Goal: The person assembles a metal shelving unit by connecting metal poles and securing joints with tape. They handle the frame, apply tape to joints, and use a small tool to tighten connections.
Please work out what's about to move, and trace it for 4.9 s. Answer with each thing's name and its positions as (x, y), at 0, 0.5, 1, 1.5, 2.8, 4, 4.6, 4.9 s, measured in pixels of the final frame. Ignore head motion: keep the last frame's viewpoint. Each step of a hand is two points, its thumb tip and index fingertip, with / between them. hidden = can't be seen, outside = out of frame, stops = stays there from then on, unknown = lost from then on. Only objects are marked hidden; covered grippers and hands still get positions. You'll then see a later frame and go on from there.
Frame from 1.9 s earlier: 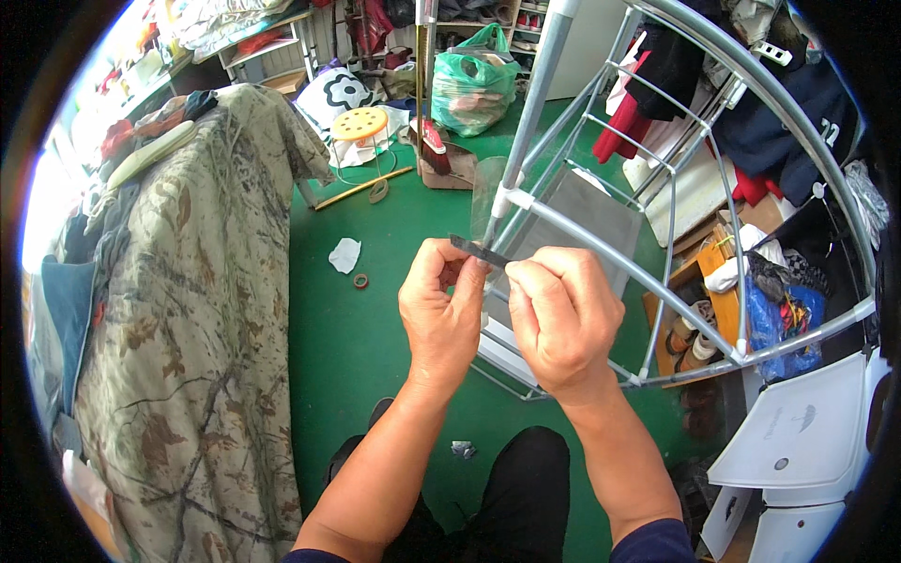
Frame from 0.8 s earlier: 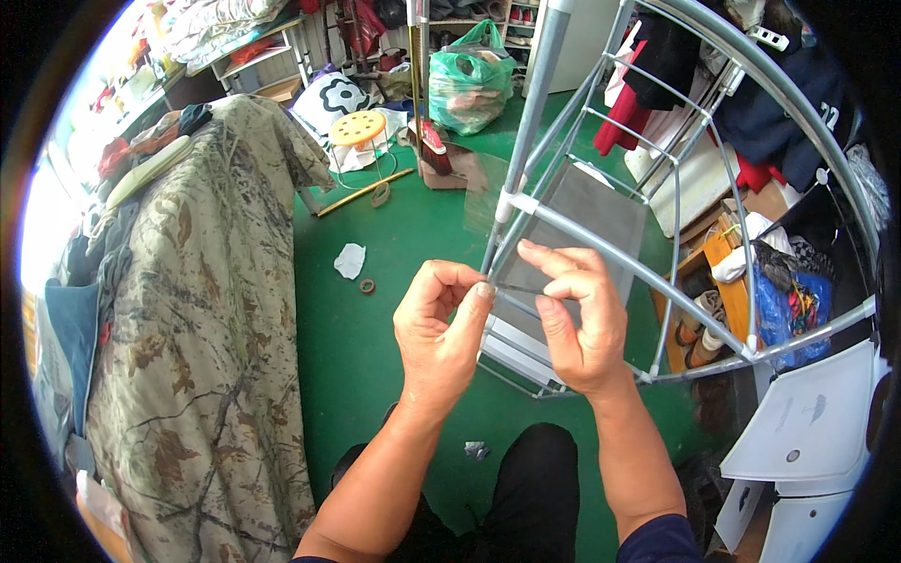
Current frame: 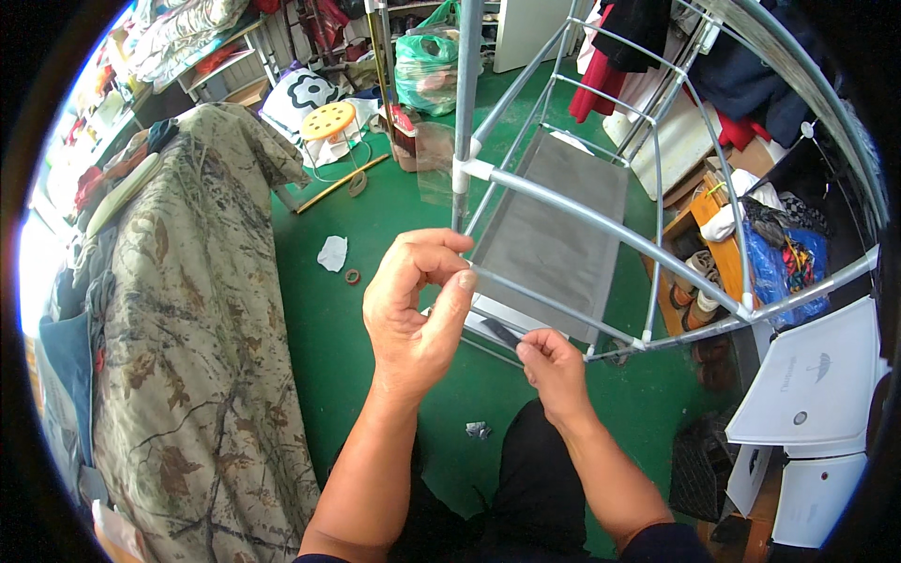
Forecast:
small black blade: (503, 334) (536, 312) (537, 309) (534, 305) (423, 323) (420, 319) stops
small roll of clear tape: hidden (466, 335) (426, 315) (434, 322) (440, 345) (445, 346) stops
left hand: (465, 278)/(460, 273) (462, 276)/(465, 262) (435, 266)/(433, 253) (438, 268)/(433, 252) (442, 263)/(432, 251) (434, 259)/(429, 254) stops
right hand: (525, 343)/(526, 339) (539, 331)/(547, 322) (532, 322)/(550, 316) (535, 323)/(544, 320) (437, 338)/(443, 330) (442, 334)/(444, 329) stops

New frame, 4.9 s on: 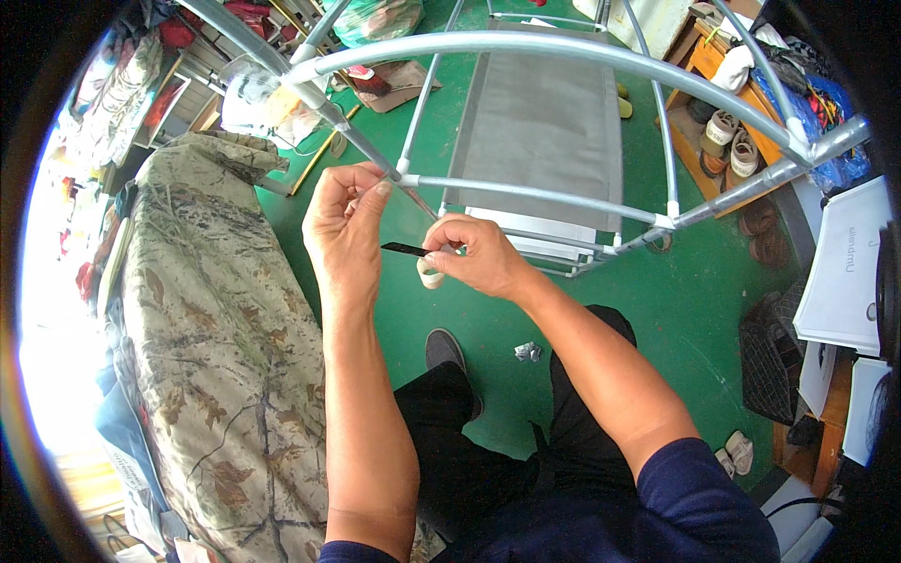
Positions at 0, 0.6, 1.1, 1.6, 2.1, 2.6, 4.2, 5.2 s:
small black blade: (407, 249) (407, 243) (407, 238) (407, 236) (414, 236) (409, 235) (449, 204) (425, 195)
small roll of clear tape: (431, 274) (427, 271) (425, 266) (422, 263) (424, 261) stops
left hand: (385, 183)/(375, 185) (385, 180)/(378, 179) (386, 174)/(376, 175) (390, 172)/(373, 164) (392, 168)/(373, 156) (403, 181)/(393, 171) (420, 203)/(415, 202) (424, 205)/(415, 204)
right hand: (433, 259)/(436, 253) (430, 254)/(434, 249) (426, 248)/(430, 244) (424, 246)/(428, 240) (426, 245)/(431, 240) (430, 245)/(429, 237) (483, 209)/(483, 200) (450, 183)/(453, 175)

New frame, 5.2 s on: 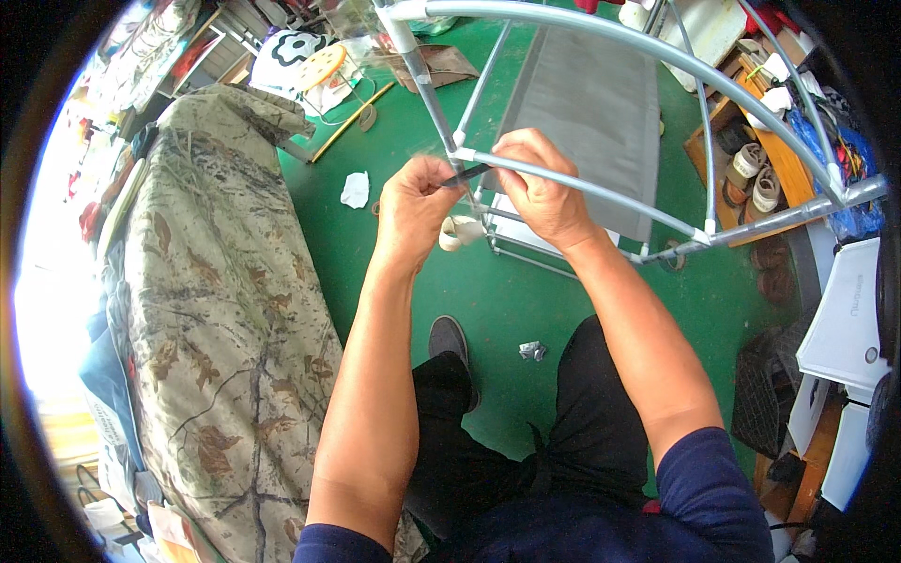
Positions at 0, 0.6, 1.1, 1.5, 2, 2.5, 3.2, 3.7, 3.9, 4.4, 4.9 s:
small black blade: (469, 175) (468, 175) (467, 192) (458, 201) (452, 193) (448, 189) (455, 187) (461, 187) (457, 192) (563, 289) hidden
small roll of clear tape: (453, 235) (450, 233) (453, 239) (459, 239) (449, 237) (457, 245) (470, 245) (484, 256) (480, 260) (443, 258) (460, 265)
left hand: (464, 186)/(456, 182) (463, 189)/(456, 182) (459, 193)/(450, 183) (453, 189)/(443, 189) (449, 192)/(441, 195) (452, 197)/(441, 200) (467, 205)/(455, 205) (477, 211)/(466, 213) (474, 229)/(465, 228) (438, 238)/(430, 226) (452, 260)/(448, 248)
right hand: (496, 167)/(501, 160) (497, 168)/(502, 163) (501, 193)/(503, 187) (495, 212)/(493, 205) (487, 212)/(491, 207) (483, 209)/(485, 202) (487, 219)/(488, 199) (487, 207)/(488, 197) (486, 210)/(484, 202) (589, 291)/(593, 290) (622, 372)/(624, 369)

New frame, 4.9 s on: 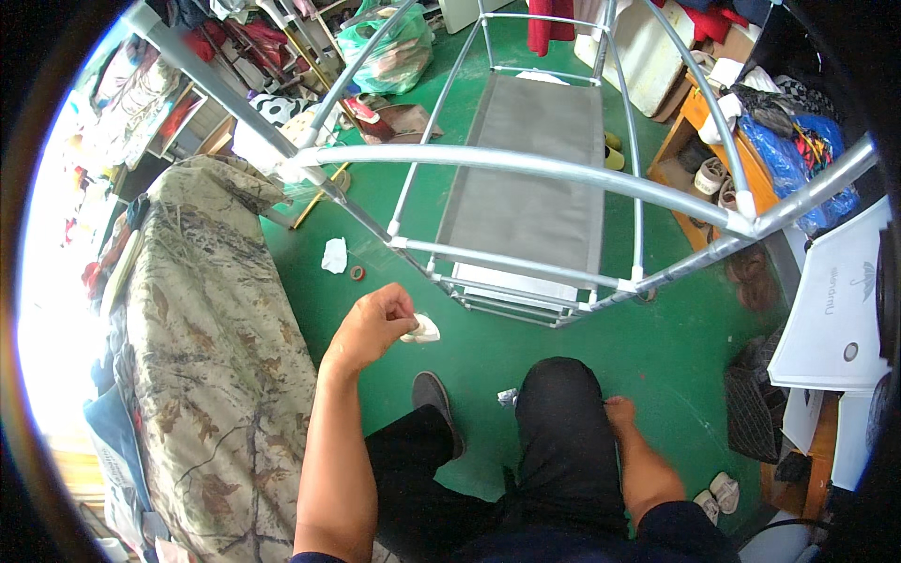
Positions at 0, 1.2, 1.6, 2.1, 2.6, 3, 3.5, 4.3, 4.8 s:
small roll of clear tape: (420, 331) (601, 330) (647, 349) (643, 357) (662, 280) stops
left hand: (412, 327)/(406, 317) (515, 366)/(532, 332) (460, 342)/(473, 310) (436, 331)/(443, 301) (432, 335)/(433, 311) (390, 288)/(370, 277) (414, 252)/(400, 241) (403, 247)/(400, 242) (401, 235)/(406, 233)
right hand: (605, 407)/(606, 403) (617, 348)/(621, 344) (650, 350)/(655, 350) (652, 357)/(655, 356) (628, 320)/(643, 308) (590, 347)/(590, 345) (440, 315)/(438, 299) (400, 243)/(412, 233) (402, 245)/(415, 230)

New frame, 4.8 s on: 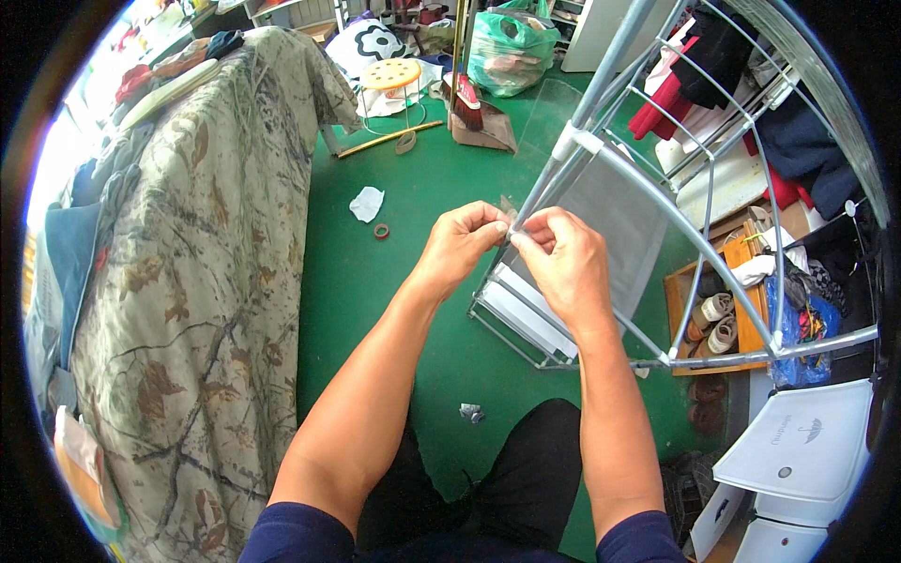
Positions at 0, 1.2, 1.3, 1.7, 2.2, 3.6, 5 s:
left hand: (506, 226)/(509, 227) (514, 220)/(520, 221) (514, 220)/(521, 221) (485, 234)/(479, 225) (494, 254)/(498, 223) (507, 221)/(500, 185) (484, 212)/(479, 193)
right hand: (517, 238)/(532, 232) (514, 215)/(540, 224) (516, 216)/(541, 224) (547, 246)/(563, 247) (560, 249)/(570, 247) (520, 451)/(533, 448) (522, 465)/(532, 466)

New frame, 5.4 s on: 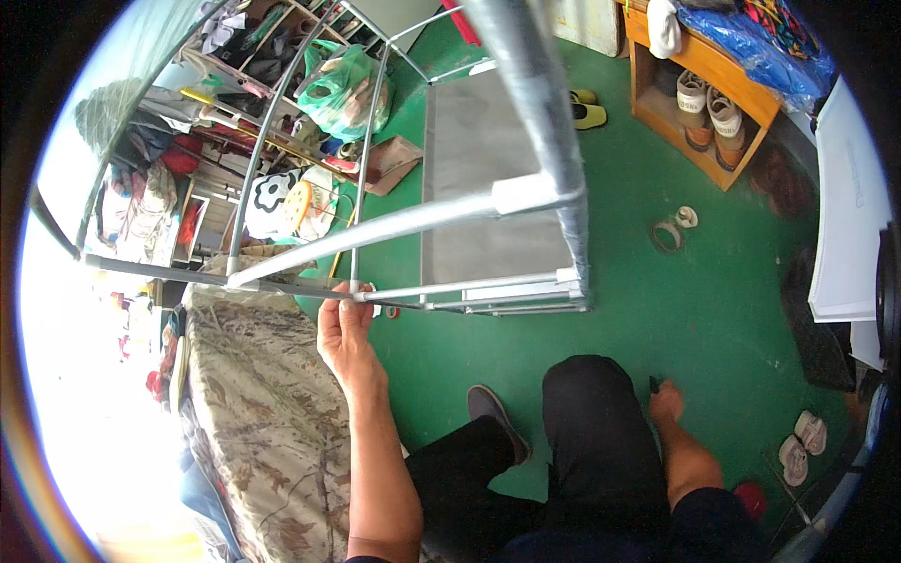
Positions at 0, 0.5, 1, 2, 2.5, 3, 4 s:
small black blade: (655, 384) (605, 349) (396, 270) (373, 275) (371, 275) (372, 276) (395, 270)
left hand: (342, 300)/(346, 287) (356, 305)/(356, 295) (367, 304)/(362, 296) (364, 302)/(367, 293) (364, 303)/(365, 293) stops
right hand: (653, 395)/(663, 390) (607, 355)/(611, 350) (408, 276)/(405, 268) (381, 268)/(379, 274) (384, 271)/(381, 274) (382, 270)/(381, 271) (408, 264)/(404, 268)

